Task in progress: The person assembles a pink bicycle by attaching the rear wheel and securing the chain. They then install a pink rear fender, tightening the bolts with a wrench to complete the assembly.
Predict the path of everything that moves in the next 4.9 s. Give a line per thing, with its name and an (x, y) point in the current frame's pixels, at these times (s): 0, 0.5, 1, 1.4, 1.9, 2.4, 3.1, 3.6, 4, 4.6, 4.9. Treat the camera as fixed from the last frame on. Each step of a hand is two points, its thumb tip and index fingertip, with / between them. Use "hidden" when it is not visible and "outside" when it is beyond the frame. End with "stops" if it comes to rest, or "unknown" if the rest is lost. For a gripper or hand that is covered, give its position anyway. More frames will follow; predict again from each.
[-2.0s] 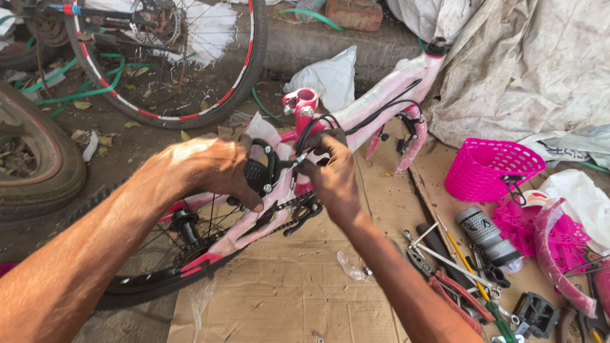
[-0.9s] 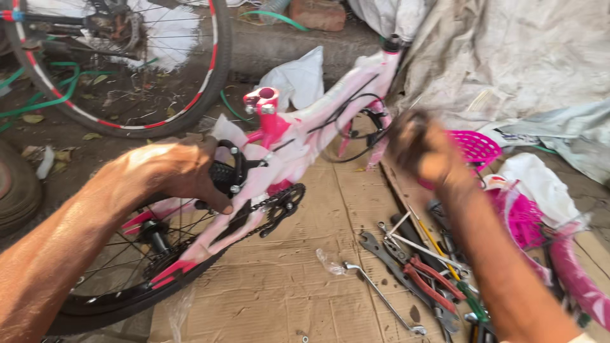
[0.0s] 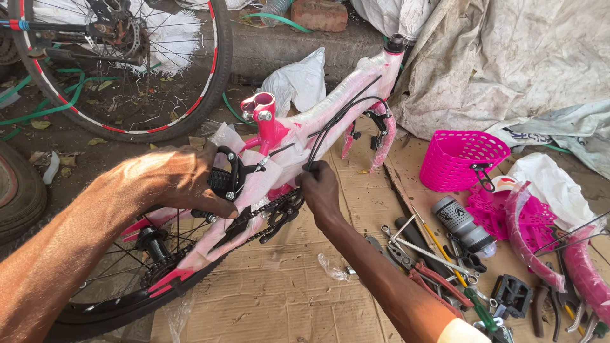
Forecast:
left hand: (230, 216)/(210, 173) (231, 216)/(211, 162) (228, 223)/(203, 172) (222, 221)/(192, 185) (223, 218)/(181, 191) (222, 219)/(172, 198) (214, 217)/(182, 167) (218, 219)/(175, 194) (215, 219)/(177, 177) (217, 221)/(180, 170) (217, 218)/(172, 185)
right hand: (303, 175)/(305, 168) (341, 125)/(352, 118) (344, 97)/(353, 103) (490, 20)/(472, 27) (430, 76)/(415, 84) (280, 215)/(282, 220) (288, 220)/(298, 219) (295, 212)/(292, 219) (299, 210)/(295, 215) stops

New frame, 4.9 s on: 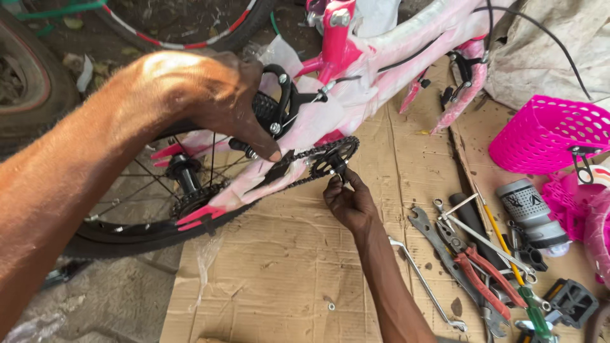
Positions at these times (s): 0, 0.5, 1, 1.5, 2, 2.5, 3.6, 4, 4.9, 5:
pink bicycle: (339, 101) (339, 100) (347, 99) (343, 103) (315, 105) (348, 106) (334, 117) (340, 115) (350, 113) (346, 114)
long silver ring wrench: (490, 246) (490, 246) (490, 246) (490, 246) (490, 246) (494, 228) outside outside hidden hidden
left hand: (270, 161)/(222, 115) (273, 162)/(229, 104) (275, 159)/(226, 103) (281, 149)/(232, 103) (302, 136)/(247, 101) (267, 138)/(222, 102) (241, 117)/(202, 102) (253, 100)/(200, 90) (255, 92)/(238, 90) (261, 92)/(232, 99)
right hand: (348, 169)/(343, 173) (357, 164)/(358, 169) (363, 161)/(366, 166) (423, 253)/(426, 250) (442, 240)/(455, 223) (511, 224)/(512, 223) (231, 276)/(216, 270) (240, 250)/(216, 250) outside outside

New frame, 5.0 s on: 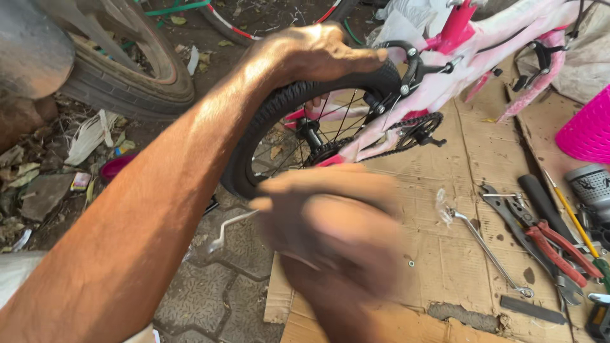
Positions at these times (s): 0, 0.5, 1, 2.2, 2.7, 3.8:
pink bicycle: (443, 81) (430, 86) (441, 78) (435, 77) (430, 78) (427, 79)
long silver ring wrench: (246, 215) (270, 203) (278, 202) (273, 217) (303, 221) (299, 170)
left hand: (377, 63)/(337, 75) (371, 67)/(339, 72) (373, 59)/(325, 79) (348, 86)/(312, 66) (348, 89)/(321, 65) (348, 91)/(317, 77)
right hand: (279, 223)/(278, 238) (195, 246)/(206, 255) (176, 259)/(188, 255) (281, 237)/(273, 236) (302, 200)/(294, 210) (333, 172)/(323, 169)

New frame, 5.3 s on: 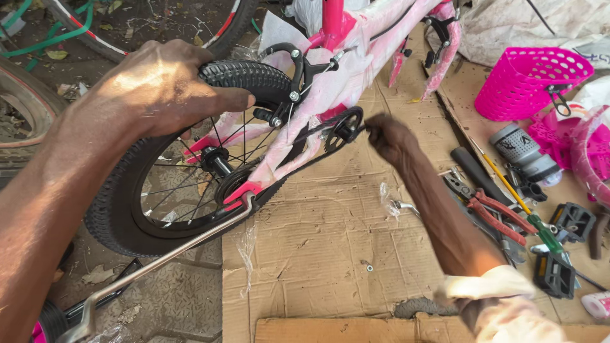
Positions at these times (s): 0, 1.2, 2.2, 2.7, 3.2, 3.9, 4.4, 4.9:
long silver ring wrench: (167, 257) (167, 257) (282, 297) (281, 258) (325, 194) (297, 157) (293, 178) (302, 172)
right hand: (366, 120)/(370, 120) (300, 191)/(293, 202) (302, 244)/(269, 267) (325, 223)/(305, 220) (294, 207)/(290, 205) (266, 199)/(268, 189) (265, 199)/(276, 190) (275, 206)/(279, 195)

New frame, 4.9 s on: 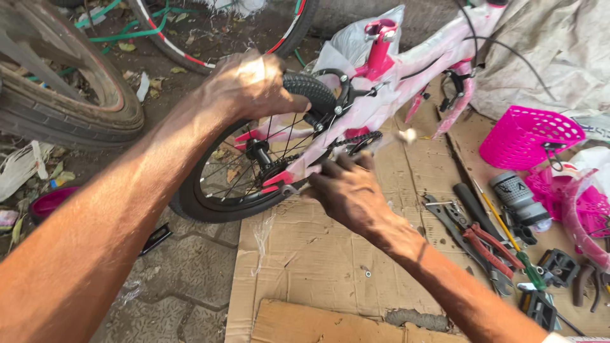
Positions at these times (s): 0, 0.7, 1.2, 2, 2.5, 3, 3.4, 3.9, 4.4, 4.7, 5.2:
long silver ring wrench: (348, 162) (330, 168) (343, 186) (385, 237) stops
white foam wrap piece: (360, 110) (360, 110) (360, 110) (360, 110) (361, 133) (350, 141) (343, 266) (239, 214) stops
left hand: (304, 108)/(270, 88) (296, 111)/(273, 96) (293, 115)/(277, 95) (326, 136)/(283, 109) (336, 142)/(304, 116) (331, 140)/(299, 109) (335, 147)/(300, 114) (335, 154)/(309, 89) (336, 155)/(307, 94) (337, 155)/(307, 101) (340, 153)/(307, 105)
right hand: (308, 197)/(313, 189) (366, 148)/(383, 142) (371, 174)/(375, 169) (379, 132)/(370, 126) (362, 139)/(365, 125) (358, 168)/(346, 159) (359, 233)/(339, 220) (337, 107)/(334, 99) (337, 118)/(332, 101) (338, 118)/(332, 103) (341, 114)/(332, 98)

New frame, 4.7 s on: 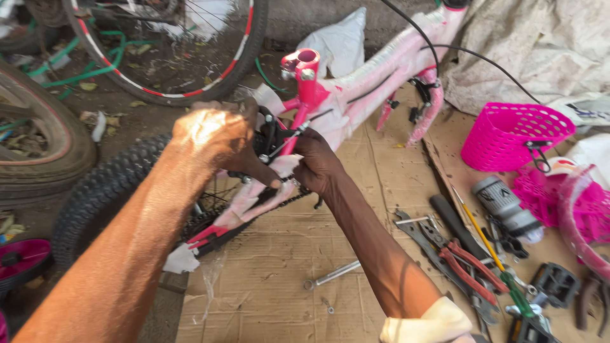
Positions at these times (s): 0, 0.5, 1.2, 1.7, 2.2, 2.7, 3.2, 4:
left hand: (272, 192)/(241, 130) (275, 190)/(241, 135) (266, 194)/(244, 97) (255, 187)/(267, 106) (267, 179)/(269, 108) (274, 174)/(264, 125) (248, 197)/(265, 100) (247, 198)/(273, 111)
right hand: (285, 143)/(278, 126) (286, 139)/(276, 121) (286, 137)/(281, 125) (316, 273)/(313, 272) (416, 259)/(422, 248) (505, 248)/(509, 251) (498, 243)/(514, 239) (367, 237)/(360, 226)

